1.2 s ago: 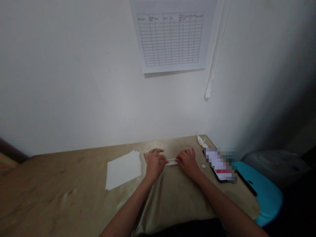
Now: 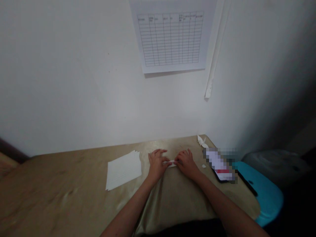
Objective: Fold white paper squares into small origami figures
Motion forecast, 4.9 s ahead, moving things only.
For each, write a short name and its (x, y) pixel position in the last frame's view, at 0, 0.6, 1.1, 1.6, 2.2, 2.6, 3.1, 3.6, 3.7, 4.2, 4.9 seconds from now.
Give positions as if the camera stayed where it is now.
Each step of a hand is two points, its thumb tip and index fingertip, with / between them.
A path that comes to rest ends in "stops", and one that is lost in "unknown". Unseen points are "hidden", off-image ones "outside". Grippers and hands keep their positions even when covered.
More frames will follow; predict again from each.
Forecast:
narrow folded white origami paper: (172, 163) (172, 162) (173, 161) (173, 158) (173, 158) (174, 160) (173, 159) (173, 157) (173, 157) (174, 156) (174, 161)
left hand: (170, 164)/(170, 162) (168, 162)/(168, 161) (168, 162)/(168, 161) (167, 158)/(167, 158) (168, 158)/(169, 158) (170, 160)/(170, 160) stops
right hand: (175, 162)/(176, 162) (179, 160)/(178, 160) (180, 160)/(179, 161) (183, 152)/(179, 150) (177, 157)/(176, 157) (177, 156)/(177, 158) (174, 160)/(176, 161) (173, 160)/(174, 161) (173, 159)/(174, 161) (175, 157)/(174, 159) (176, 159)/(176, 159)

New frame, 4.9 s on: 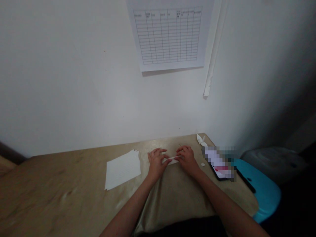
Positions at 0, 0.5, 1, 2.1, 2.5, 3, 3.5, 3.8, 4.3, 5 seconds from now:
left hand: (170, 160)/(169, 159) (167, 158)/(167, 160) (167, 158)/(166, 160) (168, 161)/(168, 163) (170, 163)/(168, 165) (171, 166)/(170, 161) (170, 166)/(170, 162) (171, 165)/(171, 161) (170, 165)/(169, 159) (170, 164)/(171, 156)

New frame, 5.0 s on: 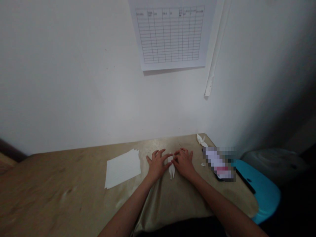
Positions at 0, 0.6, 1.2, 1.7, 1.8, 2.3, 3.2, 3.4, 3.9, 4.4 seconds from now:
left hand: (170, 164)/(171, 156) (171, 164)/(173, 158) (170, 162)/(170, 155) (170, 162)/(169, 152) (170, 162)/(169, 152) (171, 163)/(168, 152) (171, 171)/(170, 158) (172, 174)/(170, 158) (173, 179)/(169, 157) (172, 182)/(170, 157)
right hand: (173, 160)/(173, 162) (173, 159)/(174, 161) (173, 160)/(174, 159) (172, 160)/(172, 158) (171, 159)/(172, 158) (171, 163)/(171, 159) (172, 170)/(172, 162) (172, 173)/(172, 162) (173, 179)/(172, 162) (174, 179)/(173, 162)

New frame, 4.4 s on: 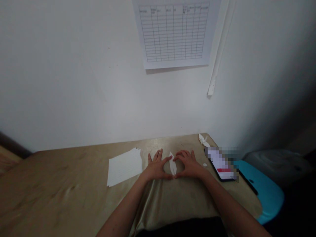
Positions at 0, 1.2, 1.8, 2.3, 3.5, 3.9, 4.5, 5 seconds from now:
left hand: (174, 181)/(171, 157) (176, 182)/(171, 156) (174, 175)/(169, 155) (174, 174)/(169, 153) (170, 166)/(168, 155) (166, 162)/(169, 157) (171, 165)/(172, 157) (171, 166)/(172, 162)
right hand: (175, 179)/(174, 161) (176, 178)/(174, 161) (175, 168)/(174, 166) (173, 161)/(170, 156) (176, 161)/(173, 157) (177, 160)/(180, 162) (181, 160)/(175, 159) (178, 164)/(174, 164)

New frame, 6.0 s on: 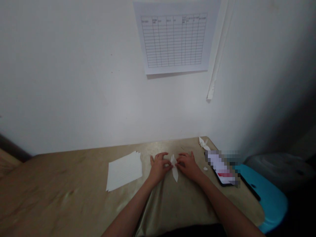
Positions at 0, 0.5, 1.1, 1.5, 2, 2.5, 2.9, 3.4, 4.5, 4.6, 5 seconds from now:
left hand: (172, 167)/(171, 166) (172, 166)/(171, 166) (172, 166)/(171, 164) (172, 165)/(170, 165) (173, 165)/(172, 162) (173, 166)/(175, 160) (173, 165)/(174, 156) (172, 166)/(173, 164) (172, 166)/(172, 156) stops
right hand: (177, 165)/(176, 165) (177, 163)/(176, 165) (177, 164)/(175, 166) (177, 164)/(176, 164) (176, 163)/(174, 163) (175, 164)/(174, 163) (176, 165)/(174, 160) (176, 165)/(175, 163) (177, 165)/(175, 156) (177, 165)/(175, 157) (176, 163)/(175, 161)

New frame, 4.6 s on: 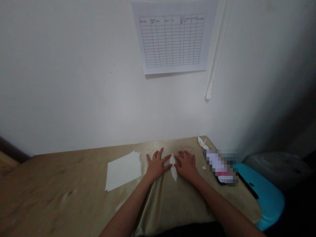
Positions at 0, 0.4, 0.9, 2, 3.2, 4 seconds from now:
left hand: (171, 166)/(171, 155) (171, 166)/(169, 157) (172, 165)/(173, 159) (167, 168)/(166, 163) (169, 163)/(170, 159) (170, 167)/(170, 164)
right hand: (176, 165)/(174, 157) (175, 163)/(174, 160) (174, 163)/(175, 162) (173, 166)/(173, 164) stops

